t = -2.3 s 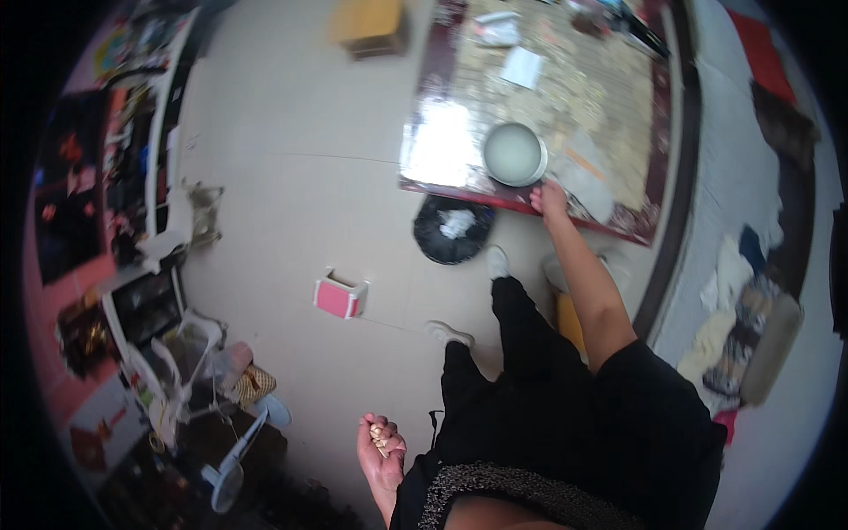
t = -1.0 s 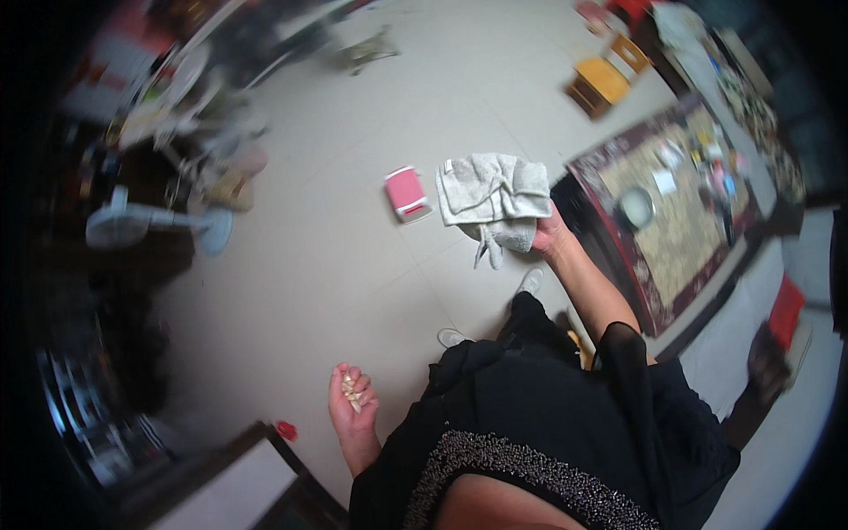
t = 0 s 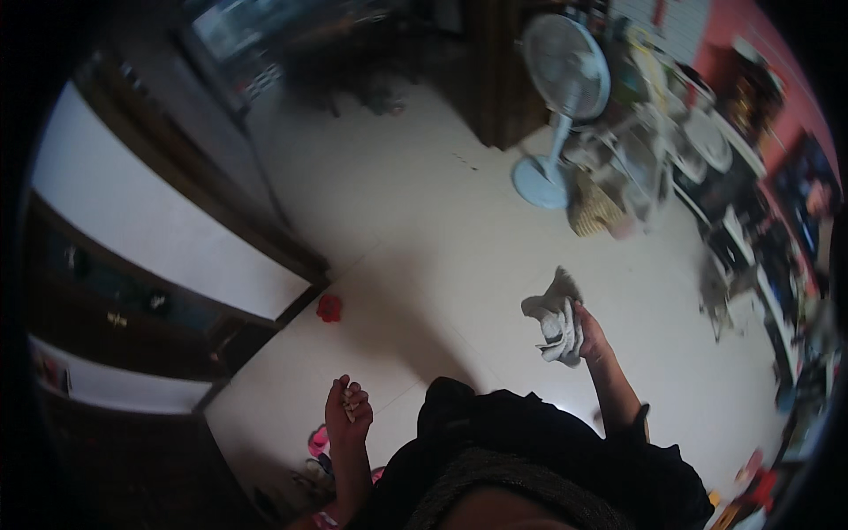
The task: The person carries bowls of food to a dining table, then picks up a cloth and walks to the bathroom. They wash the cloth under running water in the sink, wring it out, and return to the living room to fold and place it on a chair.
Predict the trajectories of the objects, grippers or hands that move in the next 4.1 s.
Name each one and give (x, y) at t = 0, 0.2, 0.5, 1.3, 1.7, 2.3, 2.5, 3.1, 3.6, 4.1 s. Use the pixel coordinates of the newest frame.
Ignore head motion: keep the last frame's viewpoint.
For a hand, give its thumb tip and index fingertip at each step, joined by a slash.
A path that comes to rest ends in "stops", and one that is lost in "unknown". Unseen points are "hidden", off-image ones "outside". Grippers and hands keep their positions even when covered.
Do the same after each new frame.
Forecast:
light grey cloth with orange motif: (555, 322) (534, 270) (463, 199) (363, 113) (332, 108) (305, 104) (302, 99) hidden hidden hidden
handful of garlic cloves: (350, 403) (334, 393) (305, 291) (272, 155) (242, 113) (224, 109) (227, 108) (250, 70) (276, 52) hidden
left hand: (336, 384)/(343, 381) (319, 373)/(326, 368) (292, 278)/(298, 271) (270, 152)/(271, 148) (239, 113)/(240, 110) (221, 110)/(223, 107) (223, 109)/(225, 106) (251, 68)/(252, 66) (276, 49)/(277, 48) (297, 43)/(297, 44)
right hand: (576, 303)/(558, 302) (553, 251)/(534, 254) (565, 261)/(566, 272) (372, 107)/(375, 115) (376, 122)/(384, 127) (308, 100)/(313, 101) (306, 95)/(311, 96) (306, 108)/(307, 110) (295, 99)/(296, 101) (276, 92)/(276, 95)

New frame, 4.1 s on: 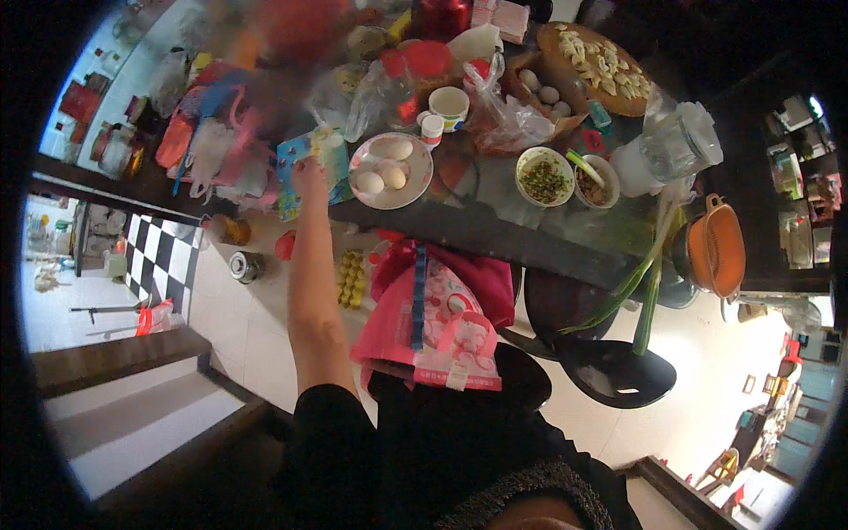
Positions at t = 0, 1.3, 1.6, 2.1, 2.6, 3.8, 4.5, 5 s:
light grey cloth with orange motif: hidden (527, 479) (524, 488) (598, 489) (651, 483) (677, 489) outside outside
left hand: (314, 159)/(311, 159) (620, 412)/(606, 425) (671, 390)/(661, 399) (730, 430)/(725, 434) (701, 328)/(694, 329) (748, 407)/(745, 407) outside outside
right hand: (570, 428)/(570, 428) (531, 486)/(529, 483) (519, 497)/(517, 496) (554, 507)/(548, 507) (643, 495)/(641, 493) (677, 492)/(672, 493) outside outside

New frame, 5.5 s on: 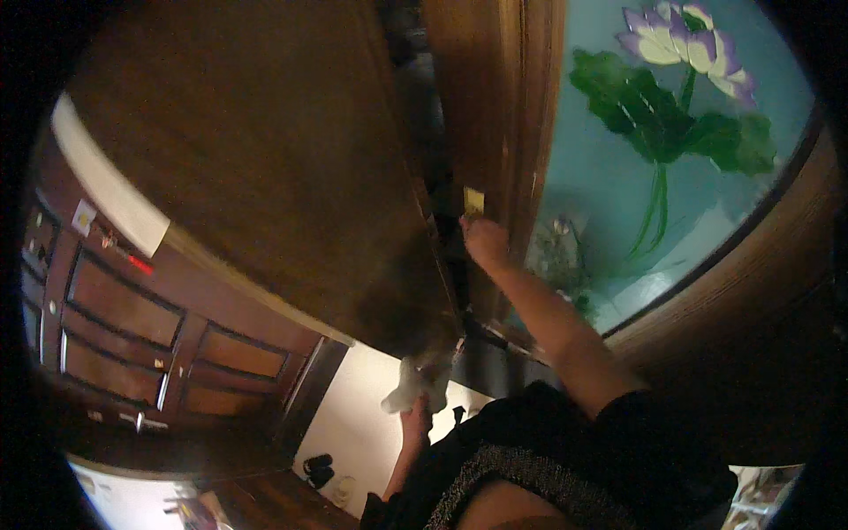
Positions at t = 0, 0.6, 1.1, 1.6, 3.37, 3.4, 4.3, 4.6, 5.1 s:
light grey cloth with orange motif: (416, 384) (453, 325) (458, 267) (433, 275) (433, 89) (434, 87) (458, 98) stops
wooden door with lotus glass panel: (636, 172) (678, 200) (670, 196) stops
chrome faucet lever: hidden hidden hidden hidden (442, 41) (442, 41) (462, 66) stops
left hand: (422, 395)/(424, 397) (463, 302)/(464, 312) (465, 233)/(464, 239) (458, 235)/(449, 231) (416, 59)/(417, 61) (417, 56)/(418, 57) (401, 99)/(403, 100) (385, 112)/(383, 119) (368, 78)/(380, 81)
right hand: (462, 221)/(477, 234) (560, 174)/(565, 173) (457, 147)/(452, 125) (289, 170)/(268, 146) (449, 56)/(448, 58) (451, 57)/(450, 58) (462, 72)/(460, 75) (457, 71)/(455, 72) (459, 66)/(457, 67)

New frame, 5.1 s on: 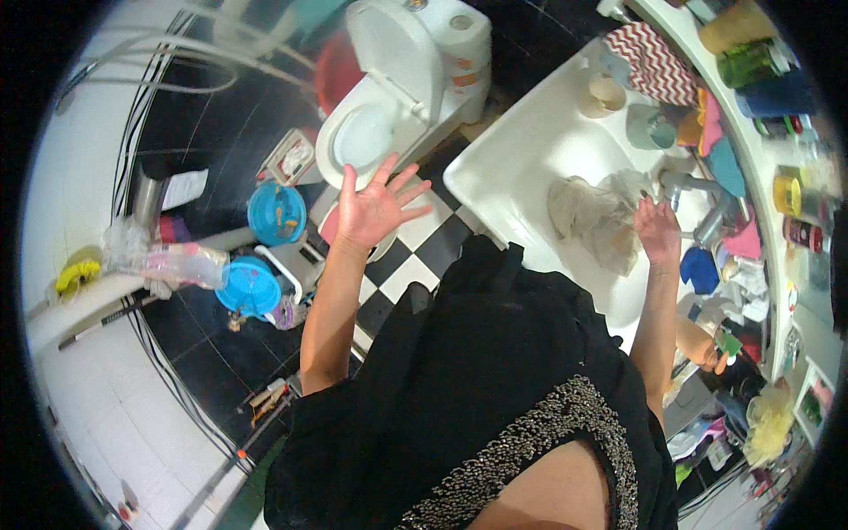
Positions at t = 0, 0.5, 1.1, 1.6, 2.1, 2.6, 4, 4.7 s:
light grey cloth with orange motif: (596, 219) (596, 219) (583, 211) (636, 265) (595, 216) (597, 217) (593, 195) (593, 211)
left hand: (352, 163)/(403, 155) (595, 167)/(617, 194) (574, 207)/(579, 182) (602, 205)/(609, 190) (589, 189)/(569, 180) (602, 200)/(605, 211) (597, 171)/(599, 185) (605, 201)/(606, 211)
right hand: (669, 202)/(663, 208) (619, 216)/(617, 200) (593, 229)/(601, 227) (689, 319)/(692, 310) (594, 231)/(606, 223) (615, 209)/(612, 213) (570, 211)/(592, 199) (618, 205)/(620, 204)

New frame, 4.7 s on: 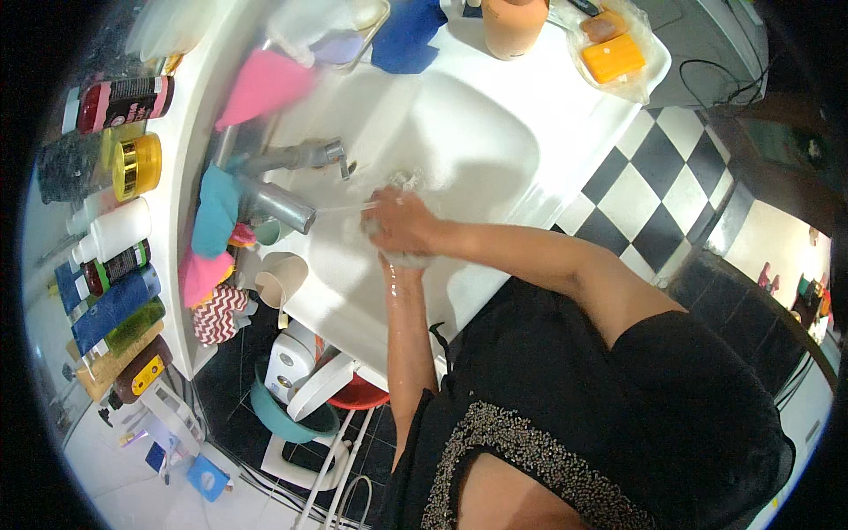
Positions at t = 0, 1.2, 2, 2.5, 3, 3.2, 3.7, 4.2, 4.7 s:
light grey cloth with orange motif: (398, 228) (388, 214) (384, 239) (386, 261) (431, 265) (425, 245) (387, 214) (409, 211) (405, 228)
left hand: (380, 221)/(394, 205) (366, 227)/(375, 209) (351, 241)/(361, 220) (389, 258)/(380, 238) (481, 285)/(477, 283) (445, 274)/(444, 257) (326, 269)/(336, 255) (366, 278)/(360, 272) (408, 250)/(419, 242)
right hand: (368, 232)/(371, 215) (406, 169)/(411, 151) (369, 275)/(365, 269) (332, 240)/(331, 253) (391, 287)/(421, 277) (406, 239)/(400, 241) (451, 93)/(445, 89) (464, 129)/(452, 116) (398, 247)/(391, 237)

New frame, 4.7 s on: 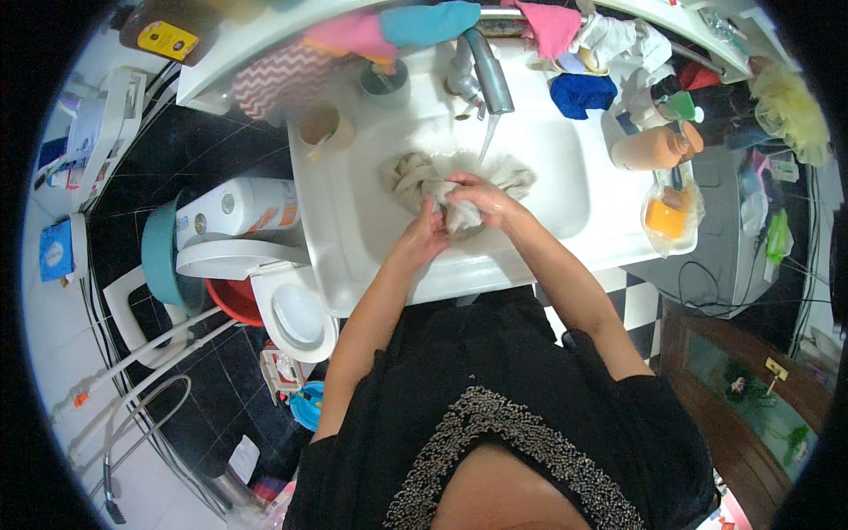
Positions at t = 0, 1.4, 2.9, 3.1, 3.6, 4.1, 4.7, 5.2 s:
light grey cloth with orange motif: (457, 189) (481, 164) (450, 188) (454, 186) (490, 158) (479, 157) (440, 203) (466, 171)
left hand: (438, 206)/(444, 210) (408, 173)/(400, 154) (437, 165)/(452, 157) (433, 161)/(446, 154) (465, 188)/(465, 160) (453, 162)/(440, 156) (429, 163)/(441, 160) (439, 182)/(432, 152)
right hand: (451, 195)/(445, 184) (561, 139)/(571, 133) (424, 206)/(434, 190) (462, 160)/(474, 159) (477, 186)/(481, 155) (493, 164)/(504, 147) (428, 173)/(434, 164) (486, 177)/(491, 143)

